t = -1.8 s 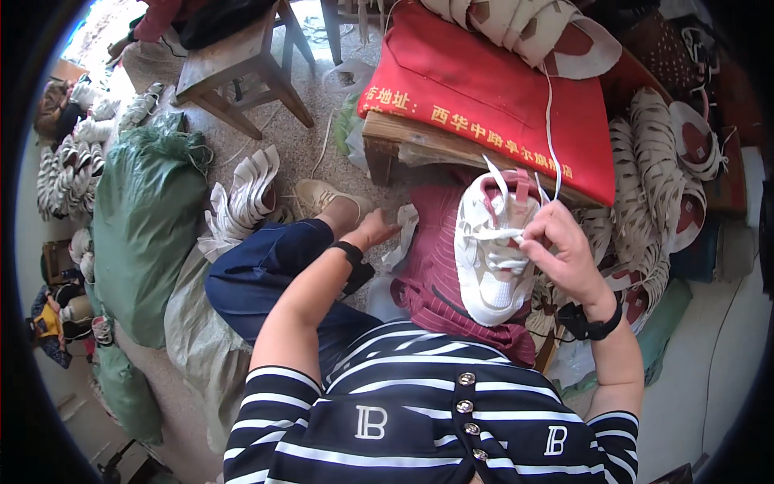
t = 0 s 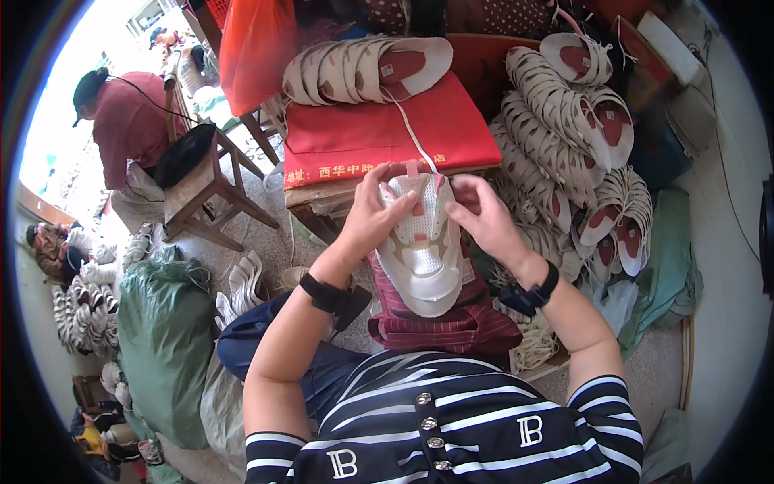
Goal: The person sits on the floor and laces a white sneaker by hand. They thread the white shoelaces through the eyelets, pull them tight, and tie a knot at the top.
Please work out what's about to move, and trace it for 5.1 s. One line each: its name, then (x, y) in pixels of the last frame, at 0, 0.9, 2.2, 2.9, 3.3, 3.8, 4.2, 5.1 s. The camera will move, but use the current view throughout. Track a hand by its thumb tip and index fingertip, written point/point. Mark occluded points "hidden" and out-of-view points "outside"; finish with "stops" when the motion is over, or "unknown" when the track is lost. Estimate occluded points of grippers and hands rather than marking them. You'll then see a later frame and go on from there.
flat white shoelace: hidden (526, 288) (478, 247) (436, 248) (431, 241) (427, 241) (424, 245) (433, 244)
left hand: (411, 198)/(384, 168) (402, 199)/(385, 179) (422, 287)/(423, 299) (426, 260)/(423, 248) (427, 262)/(423, 240) (426, 262)/(420, 242) stops
right hand: (446, 210)/(453, 184) (523, 293)/(527, 299) (528, 211)/(521, 203) (445, 251)/(446, 247) (440, 244)/(441, 239) (438, 247)/(439, 244) (435, 247)/(436, 242) (432, 245)/(436, 237)

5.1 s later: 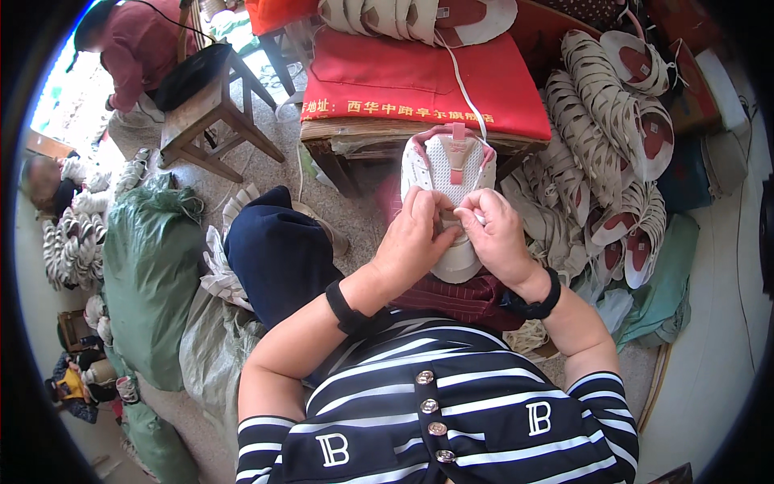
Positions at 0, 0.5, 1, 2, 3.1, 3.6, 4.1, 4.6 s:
flat white shoelace: (463, 212) (465, 210) (451, 208) (411, 210) (446, 208) (449, 208) (444, 206) (456, 204)
left hand: (454, 230)/(444, 205) (454, 234)/(442, 202) (447, 226)/(438, 196) (134, 255)/(132, 250) (422, 211)/(420, 220) (426, 205)/(412, 217) (433, 206)/(421, 208) (426, 210)/(441, 188)
right hand: (461, 213)/(468, 205) (464, 213)/(470, 205) (458, 213)/(461, 200) (508, 245)/(509, 242) (541, 219)/(532, 215) (475, 211)/(479, 221) (469, 217)/(473, 211) (483, 217)/(484, 191)

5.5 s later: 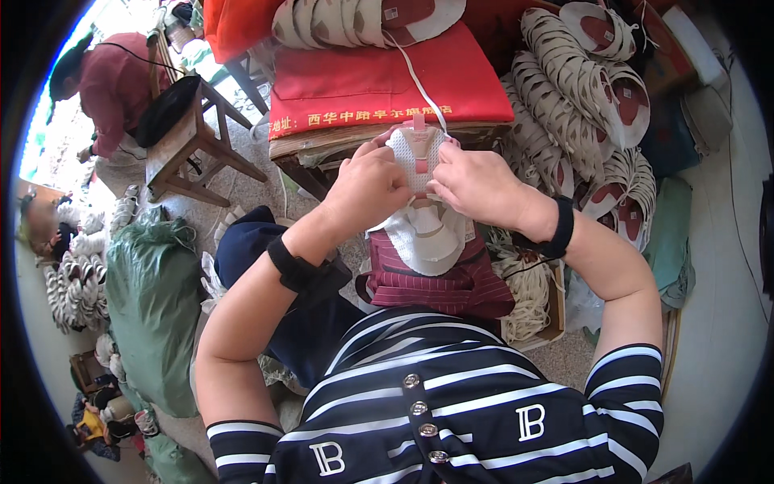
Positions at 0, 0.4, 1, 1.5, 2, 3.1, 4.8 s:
white sneaker upper with pink tongue tabs: (423, 200) (415, 195) (420, 199) (413, 200) (405, 218) (415, 197) (418, 200)
flat white shoelace: (421, 198) (426, 192) (419, 176) (395, 146) (438, 113) (383, 95) (411, 194)
left hand: (408, 193)/(396, 189) (447, 234)/(439, 231) (410, 165)/(404, 144) (395, 149)/(410, 143) (396, 142)/(434, 179) outside (266, 155)/(286, 153)
right hand: (437, 190)/(449, 185) (437, 184)/(442, 193) (425, 166)/(417, 157) (558, 4)/outside (498, 59)/(486, 54) (436, 268)/(419, 245) (524, 187)/(521, 178)

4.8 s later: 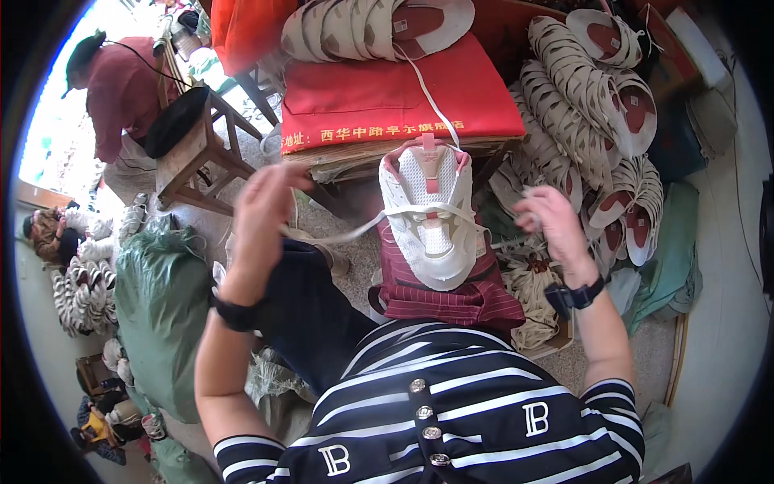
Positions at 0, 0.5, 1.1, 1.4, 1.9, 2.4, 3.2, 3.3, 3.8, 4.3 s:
flat white shoelace: (426, 209) (432, 210) (427, 212) (433, 210) (433, 208) (453, 200) (447, 203) (452, 209) (433, 196) (432, 205)
left hand: (281, 170)/(301, 168) (394, 206)/(408, 221) (405, 210)/(402, 218) (396, 209)/(407, 189) (412, 202)/(403, 199) (448, 201)/(451, 205) (438, 183)/(445, 176) (434, 180)/(444, 177) (233, 159)/(234, 148) (409, 217)/(410, 197)
right hand: (536, 201)/(533, 191) (466, 204)/(472, 206) (456, 213)/(457, 207) (470, 207)/(462, 189) (465, 209)/(472, 190) (448, 171)/(451, 182) (437, 136)/(422, 150) (445, 132)/(429, 139) (627, 119)/(626, 108) (455, 188)/(456, 176)

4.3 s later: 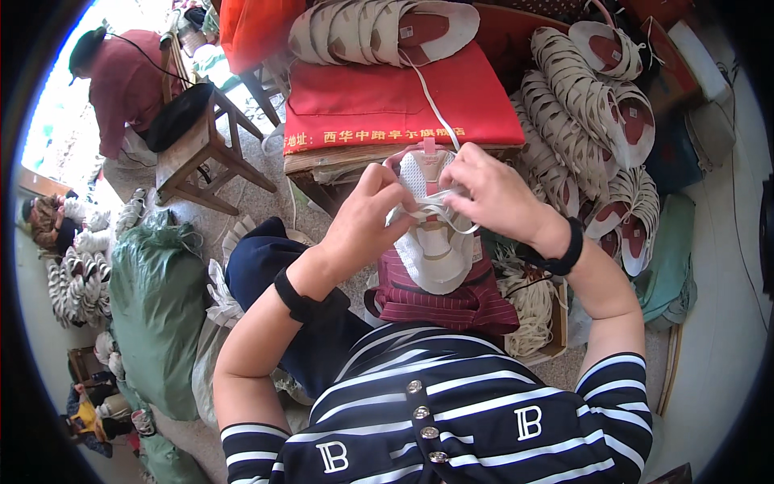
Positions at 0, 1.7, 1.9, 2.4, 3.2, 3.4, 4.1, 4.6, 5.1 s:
flat white shoelace: (431, 209) (440, 202) (435, 202) (427, 206) (413, 203) (413, 207) (422, 200) stops
left hand: (408, 220)/(409, 200) (401, 216)/(401, 202) (396, 213)/(386, 199) (373, 190)/(369, 186) (322, 193)/(320, 189) (322, 193)/(321, 200) (265, 179)/(270, 195) (213, 173)/(223, 163) (165, 188)/(172, 177)
right hand: (453, 193)/(454, 181) (510, 165)/(507, 160) (485, 191)/(489, 185) (463, 214)/(473, 228) (437, 197)/(448, 190) (431, 200)/(442, 193) (462, 193)/(462, 195) (507, 191)/(506, 186) (556, 155)/(549, 152)

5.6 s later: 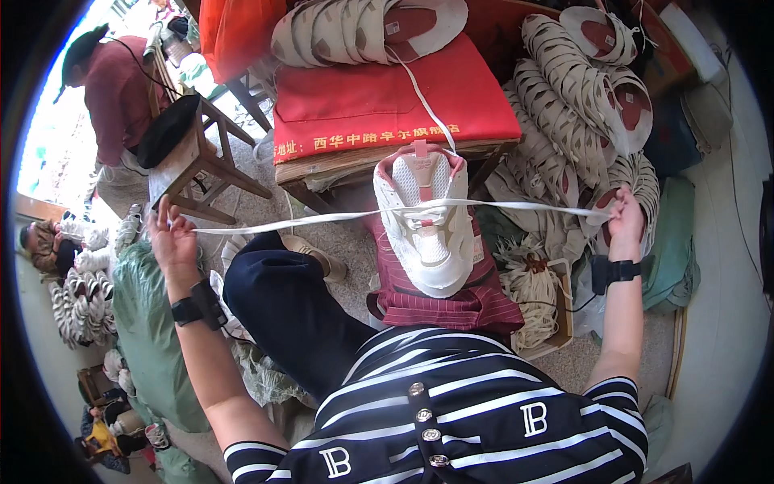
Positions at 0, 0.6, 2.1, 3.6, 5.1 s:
left hand: (159, 205)/(173, 190) (387, 202)/(392, 207) (400, 203)/(394, 197) (412, 187)/(428, 197) (415, 205)/(421, 196)
right hand: (625, 188)/(621, 186) (463, 201)/(465, 204) (457, 193)/(464, 190) (445, 185)/(447, 171) (443, 189)/(447, 182)

